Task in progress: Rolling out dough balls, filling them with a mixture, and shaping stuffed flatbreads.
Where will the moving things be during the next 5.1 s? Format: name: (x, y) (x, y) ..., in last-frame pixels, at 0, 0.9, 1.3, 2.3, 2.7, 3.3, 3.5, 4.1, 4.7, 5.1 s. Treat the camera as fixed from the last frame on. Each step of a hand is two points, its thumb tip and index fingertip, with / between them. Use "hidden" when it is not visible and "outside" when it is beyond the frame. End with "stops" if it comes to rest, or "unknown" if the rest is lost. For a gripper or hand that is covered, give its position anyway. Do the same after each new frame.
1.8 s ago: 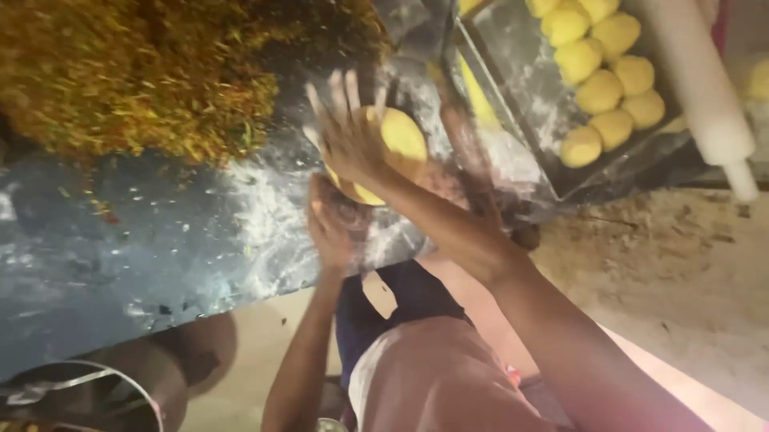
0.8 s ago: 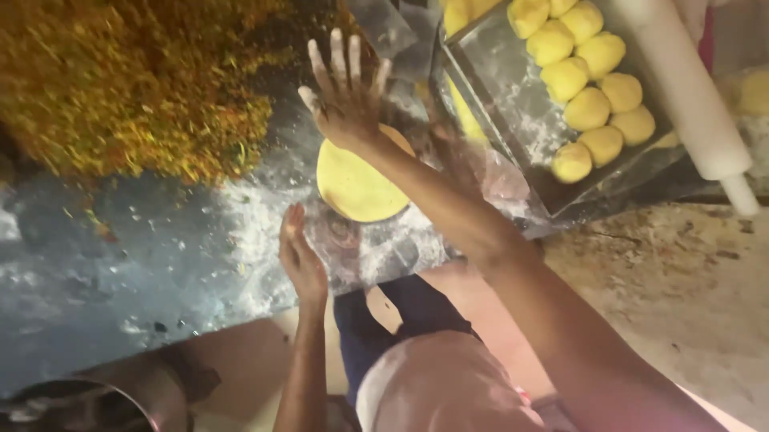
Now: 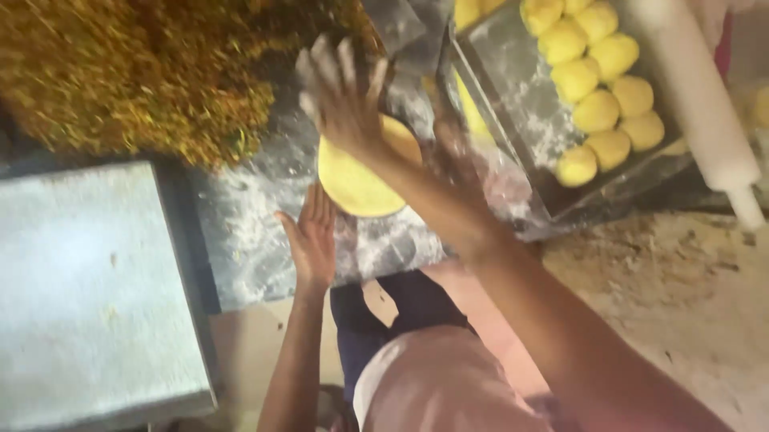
round yellow stuffed flatbread: (370, 166) (358, 186) (230, 334) outside stops
yellow dough piece: (576, 79) (576, 79) (576, 79) (576, 79) (592, 85) (340, 196) (363, 148) (317, 186) (346, 174) (344, 216)
small brown wooden rolling pin: (451, 142) (451, 142) (451, 142) (451, 142) (457, 163) (259, 215) (254, 216) (254, 214) (341, 147) (342, 290)
left hand: (276, 221)/(315, 188) (298, 311)/(305, 300) (254, 340)/(254, 323) (267, 243)/(268, 225) (483, 198)/(437, 156) (257, 275)/(223, 236) (256, 274)/(222, 236) (255, 256)/(221, 232) (314, 130)/(281, 93) (308, 320)/(291, 292)
right hand: (303, 95)/(312, 51) (366, 176)/(364, 150) (247, 304)/(232, 286) (549, 126)/(562, 109) (604, 93)/(625, 83) (319, 193)/(331, 169) (325, 172)/(343, 164) (285, 152)/(290, 102) (384, 80)/(390, 33) (350, 191)/(362, 166)

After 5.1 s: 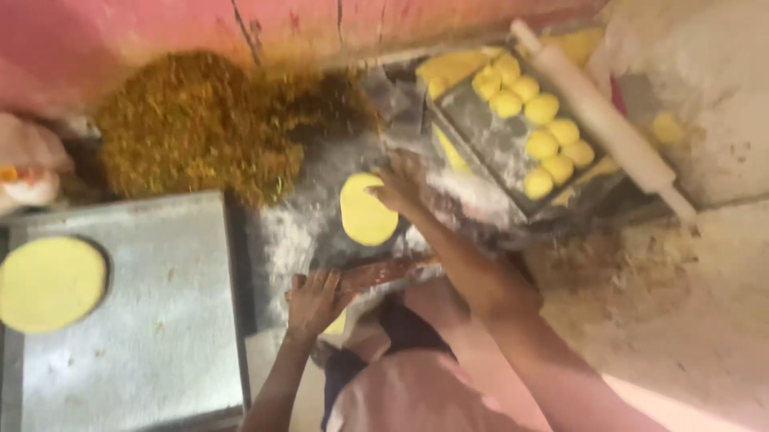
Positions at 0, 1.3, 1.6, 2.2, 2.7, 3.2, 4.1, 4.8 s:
yellow dough piece: (369, 209) (363, 237) (363, 237) (352, 196) (347, 199) (347, 199) (359, 208) (311, 209)
small brown wooden rolling pin: (375, 274) (362, 221) (361, 230) (373, 266) (349, 190) (347, 204) (379, 305) (370, 202)
left hand: (353, 293)/(335, 271) (333, 200)/(313, 186) (347, 249)/(320, 223) (350, 287)/(338, 263) (322, 182)/(300, 165) (307, 193)/(282, 186) (351, 326)/(335, 299) (357, 216)/(331, 204)
right hand: (371, 189)/(377, 169) (389, 175)/(393, 168) (396, 194)/(398, 182) (375, 180)/(381, 162) (397, 159)/(395, 153) (370, 155)/(372, 150) (382, 188)/(386, 180) (421, 187)/(419, 180)

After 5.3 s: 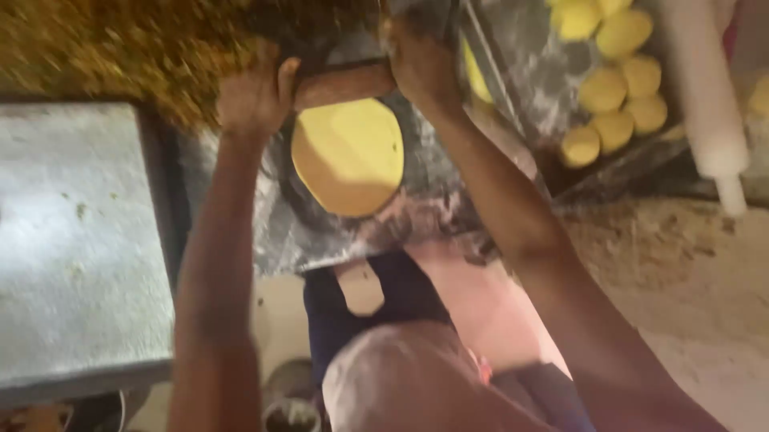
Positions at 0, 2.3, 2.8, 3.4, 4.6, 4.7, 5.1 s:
small brown wooden rolling pin: (340, 85) (408, 64) stops
handful of shredded vegetable filling: hidden hidden hidden outside (271, 175) stops
left hand: (293, 108)/(275, 98) (135, 62)/(110, 93) (86, 55)/(103, 33) (85, 134)/(99, 97) (230, 169)/(269, 150) (227, 169)/(263, 148) (171, 130)/(193, 94)
right hand: (400, 79)/(404, 72) (114, 1)/outside (206, 80)/(138, 19) (194, 4)/outside (280, 165)/(281, 149) (289, 163)/(284, 158) (243, 68)/(246, 58)

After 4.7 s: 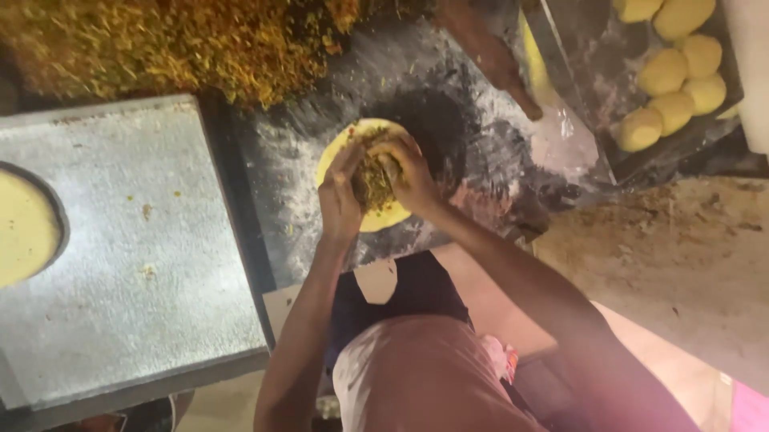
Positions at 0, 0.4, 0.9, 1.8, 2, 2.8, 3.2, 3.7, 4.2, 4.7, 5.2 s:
yellow dough piece: (369, 175) (369, 175) (369, 175) (377, 161) (376, 158) (375, 161) (376, 154) (375, 145) (377, 153) (385, 162) (388, 160)
handful of shredded vegetable filling: (374, 176) (380, 173) (380, 173) (390, 178) (388, 175) (388, 148) (380, 138) (377, 133) (392, 134) (393, 200) (390, 198)
left hand: (334, 169)/(352, 139) (286, 130)/(293, 82) (259, 34)/outside (334, 196)/(336, 187) (330, 175)/(328, 166) (395, 191)/(399, 169) (386, 173)/(390, 163) (380, 160)/(382, 152) (380, 164)/(381, 145) (379, 156)/(381, 147) (379, 149)/(372, 135)
right hand: (381, 157)/(376, 151) (360, 54)/(359, 40) (294, 39)/(322, 65) (440, 151)/(431, 142) (444, 161)/(440, 150) (405, 180)/(403, 154) (391, 137)/(374, 122) (357, 123)/(341, 128) (406, 113)/(377, 118) (416, 156)/(393, 160) (416, 154)/(397, 124)

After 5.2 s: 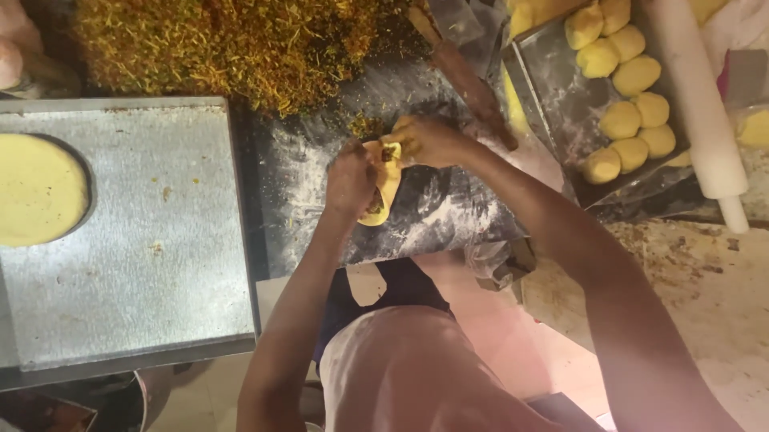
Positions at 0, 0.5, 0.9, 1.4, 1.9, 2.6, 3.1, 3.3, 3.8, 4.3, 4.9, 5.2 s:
yellow dough piece: (380, 182) (373, 193) (367, 190) (370, 211) (385, 221) (371, 232) (364, 234) (363, 232) (361, 229) (355, 235) stops
handful of shredded vegetable filling: (375, 203) (369, 208) (370, 207) (380, 224) (396, 217) (386, 231) (377, 237) (375, 234) hidden hidden hidden hidden
left hand: (367, 162)/(362, 150) (371, 166)/(363, 162) (362, 164)/(360, 167) (353, 201)/(362, 167) (369, 228)/(368, 195) (361, 232)/(375, 212) (355, 232)/(374, 217) (355, 235)/(373, 221) (359, 233)/(371, 201) (352, 238)/(354, 199) (322, 233)/(311, 196) (294, 222)/(294, 182)
right hand: (399, 167)/(383, 143) (380, 159)/(374, 154) (360, 185)/(368, 166) (364, 198)/(351, 191) (404, 206)/(394, 191) (405, 237)/(397, 220) (396, 245)/(388, 225) (388, 243)/(391, 234) (374, 234)/(375, 219) (370, 238)/(362, 227) (340, 244)/(345, 218) (362, 234)/(352, 220)

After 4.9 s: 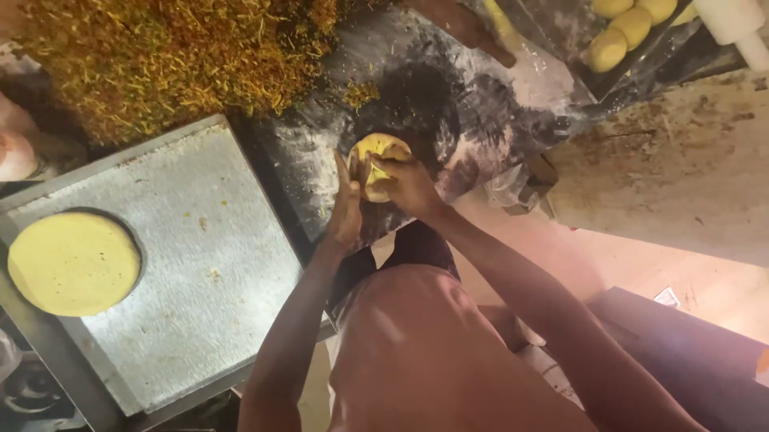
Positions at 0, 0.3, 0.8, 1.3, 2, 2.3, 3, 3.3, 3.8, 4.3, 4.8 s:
yellow dough piece: (380, 167) (382, 168) (382, 159) (373, 158) (292, 190) (333, 189) (421, 189) (485, 138) (468, 115) (467, 126) (473, 124)
left hand: (354, 177)/(332, 146) (325, 173)/(311, 138) (350, 166)/(327, 130) (330, 165)/(337, 145) (266, 171)/(282, 140) (312, 181)/(331, 159) (394, 183)/(414, 161) (408, 134)/(413, 114) (434, 151)/(439, 137) (417, 157)/(419, 132) (402, 143)/(413, 115)
right hand: (374, 185)/(371, 158) (392, 170)/(378, 159) (385, 151)/(381, 137) (393, 138)/(396, 132) (455, 101)/(484, 58) (500, 130)/(522, 93) (507, 149)/(508, 105) (502, 146)/(507, 110) (467, 84)/(458, 56) (478, 80)/(470, 56) (467, 73)/(484, 28)

